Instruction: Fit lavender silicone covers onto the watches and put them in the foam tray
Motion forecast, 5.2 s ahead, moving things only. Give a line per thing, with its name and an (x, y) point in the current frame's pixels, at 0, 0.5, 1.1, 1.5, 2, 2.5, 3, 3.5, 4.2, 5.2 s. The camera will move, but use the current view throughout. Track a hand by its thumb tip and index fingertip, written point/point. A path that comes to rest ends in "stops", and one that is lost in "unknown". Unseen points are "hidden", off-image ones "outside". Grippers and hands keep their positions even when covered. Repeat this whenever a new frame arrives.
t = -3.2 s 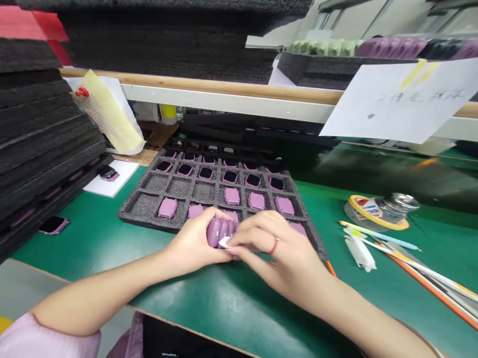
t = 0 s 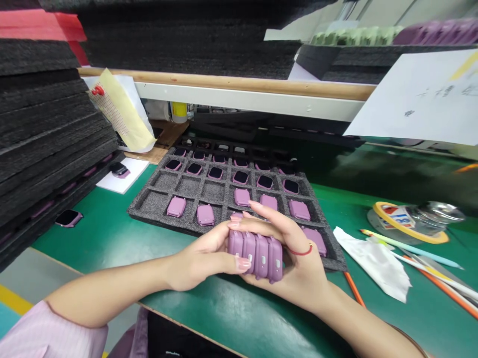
lavender smartwatch body: (275, 260) (254, 249) (258, 250) (259, 251) (259, 252) (258, 250) (256, 249) (258, 259) (267, 258) (268, 262)
lavender smartwatch body: (261, 256) (242, 247) (247, 247) (249, 250) (249, 251) (248, 250) (244, 247) (244, 254) (254, 254) (255, 256)
lavender smartwatch body: (249, 250) (230, 248) (237, 247) (238, 253) (238, 253) (237, 252) (232, 248) (231, 256) (241, 253) (242, 253)
lavender smartwatch body: (235, 245) (218, 247) (224, 252) (226, 255) (226, 256) (225, 254) (219, 249) (218, 257) (228, 256) (229, 249)
left hand: (257, 264)/(268, 239) (267, 281)/(253, 227) (252, 269)/(256, 236) (254, 269)/(258, 236) (252, 268)/(258, 238) (257, 269)/(256, 235) (265, 279)/(255, 233) (265, 286)/(260, 240) (261, 289)/(266, 220) (272, 296)/(272, 249)
right hand: (234, 262)/(252, 205) (234, 285)/(245, 206) (226, 252)/(227, 220) (239, 253)/(227, 217) (239, 265)/(223, 220) (247, 263)/(225, 214) (276, 207)/(260, 225) (285, 196)/(248, 203) (219, 272)/(238, 197) (229, 269)/(259, 198)

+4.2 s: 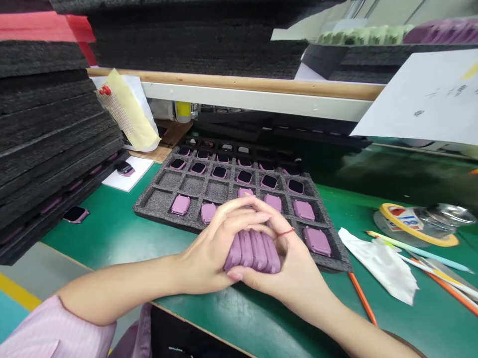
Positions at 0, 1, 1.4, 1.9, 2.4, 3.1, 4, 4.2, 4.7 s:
lavender smartwatch body: (273, 255) (273, 259) (253, 246) (251, 242) (250, 250) (251, 251) (249, 241) (257, 188) (215, 190)
lavender smartwatch body: (259, 251) (260, 253) (237, 244) (231, 244) (228, 249) (230, 249) (228, 245) (245, 248) (242, 245)
lavender smartwatch body: (246, 250) (247, 249) (225, 234) (221, 244) (220, 249) (221, 249) (221, 247) (228, 244) (224, 242)
lavender smartwatch body: (234, 253) (234, 246) (216, 232) (213, 240) (213, 246) (212, 245) (214, 242) (218, 241) (213, 240)
left hand: (267, 285)/(273, 217) (277, 292)/(277, 247) (257, 235)/(265, 241) (236, 225)/(265, 236) (231, 224)/(271, 249) (234, 228)/(257, 233) (238, 215)/(260, 238) (251, 231)/(261, 235) (245, 228)/(255, 235)
right hand: (225, 268)/(244, 195) (234, 265)/(266, 196) (236, 259)/(239, 212) (298, 223)/(305, 222) (243, 264)/(250, 222) (290, 302)/(251, 282) (248, 249)/(245, 217) (247, 200)/(249, 185) (232, 188)/(227, 178)

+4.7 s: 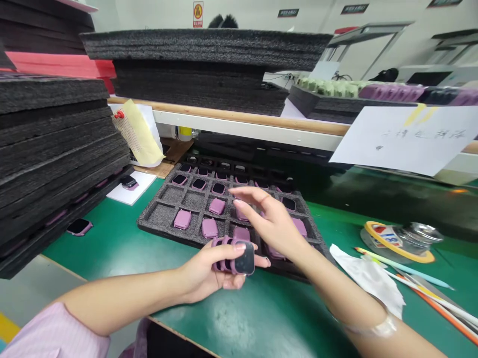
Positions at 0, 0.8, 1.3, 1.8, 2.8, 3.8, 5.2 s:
lavender smartwatch body: (243, 258) (240, 251) (238, 251) (238, 252) (237, 256) (244, 247) (197, 199)
lavender smartwatch body: (227, 255) (222, 251) (220, 251) (220, 252) (224, 254) (224, 255) (232, 246)
left hand: (245, 241)/(254, 249) (236, 223)/(252, 248) (233, 221)/(251, 248) (234, 223)/(254, 244) (242, 232)/(246, 254) (235, 224)/(250, 249) (230, 216)/(244, 246)
right hand: (233, 205)/(228, 196) (269, 233)/(273, 244) (233, 267)/(238, 230) (262, 246)/(270, 207) (235, 276)/(234, 238) (245, 253)/(242, 226) (239, 248)/(242, 255)

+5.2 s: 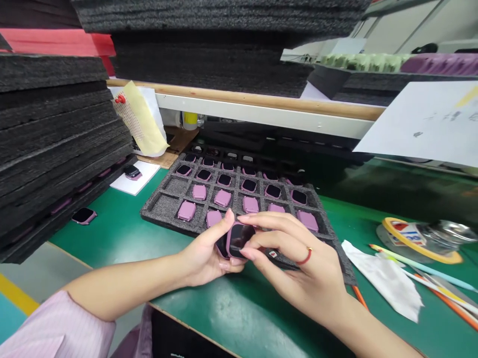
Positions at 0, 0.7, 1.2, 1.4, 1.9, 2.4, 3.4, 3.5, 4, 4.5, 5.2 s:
lavender smartwatch body: (240, 241) (243, 244) (244, 248) (244, 248) (243, 246) (245, 247) (164, 201) stops
lavender smartwatch body: (223, 246) (225, 246) (225, 248) (225, 249) (226, 250) (225, 248) (246, 299) (246, 301) (249, 273) (246, 241) (248, 244)
left hand: (238, 209)/(252, 241) (234, 209)/(265, 238) (240, 212)/(269, 240) (241, 213)/(264, 245) (245, 217)/(263, 249) (245, 212)/(255, 240) (281, 337)/(259, 328) (277, 308)/(254, 327) (256, 233)/(268, 282) (243, 208)/(259, 238) (245, 210)/(267, 240)
right hand: (247, 244)/(250, 251) (240, 263)/(246, 219) (275, 239)/(284, 209) (283, 261)/(272, 245) (250, 273)/(238, 252) (242, 262)/(250, 227) (159, 216)/(167, 194) (155, 213)/(164, 193) (234, 212)/(225, 213) (249, 249)/(256, 254) (297, 219)/(304, 214)

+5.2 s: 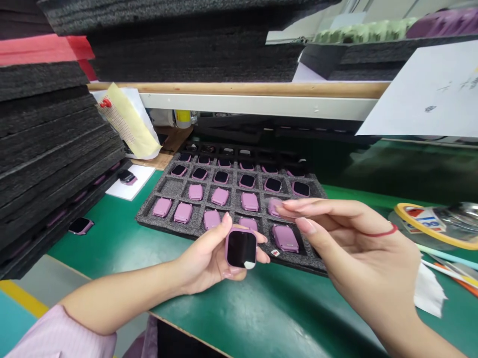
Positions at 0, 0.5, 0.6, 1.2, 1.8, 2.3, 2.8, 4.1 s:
lavender smartwatch body: (241, 249) (241, 248) (241, 248) (242, 252) (243, 257) (243, 239) (170, 187) (171, 186)
left hand: (235, 212)/(263, 242) (238, 214)/(255, 245) (237, 213)/(256, 245) (237, 215)/(258, 244) (236, 217)/(247, 248) (238, 214)/(251, 241) (250, 272)/(249, 275) (254, 274)/(253, 277)
right hand: (292, 218)/(298, 212) (247, 315)/(228, 276) (267, 303)/(246, 272) (294, 282)/(254, 276) (239, 272)/(242, 236) (240, 244)/(235, 215) (165, 191)/(169, 179) (237, 170)/(236, 162)

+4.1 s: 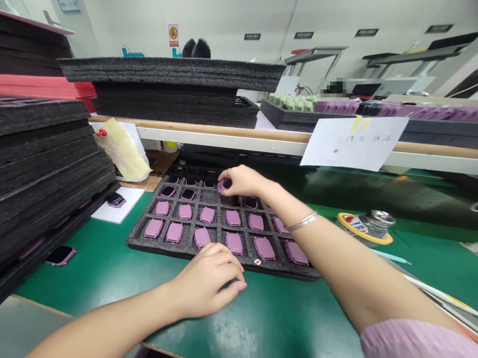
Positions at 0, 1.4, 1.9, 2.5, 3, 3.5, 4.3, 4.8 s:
stack of lavender smartwatch bodies: (225, 185) (280, 189) (269, 210) (246, 257) (242, 258) (241, 261) (240, 264) (232, 268)
right hand: (222, 192)/(221, 185) (274, 193)/(276, 184) unknown

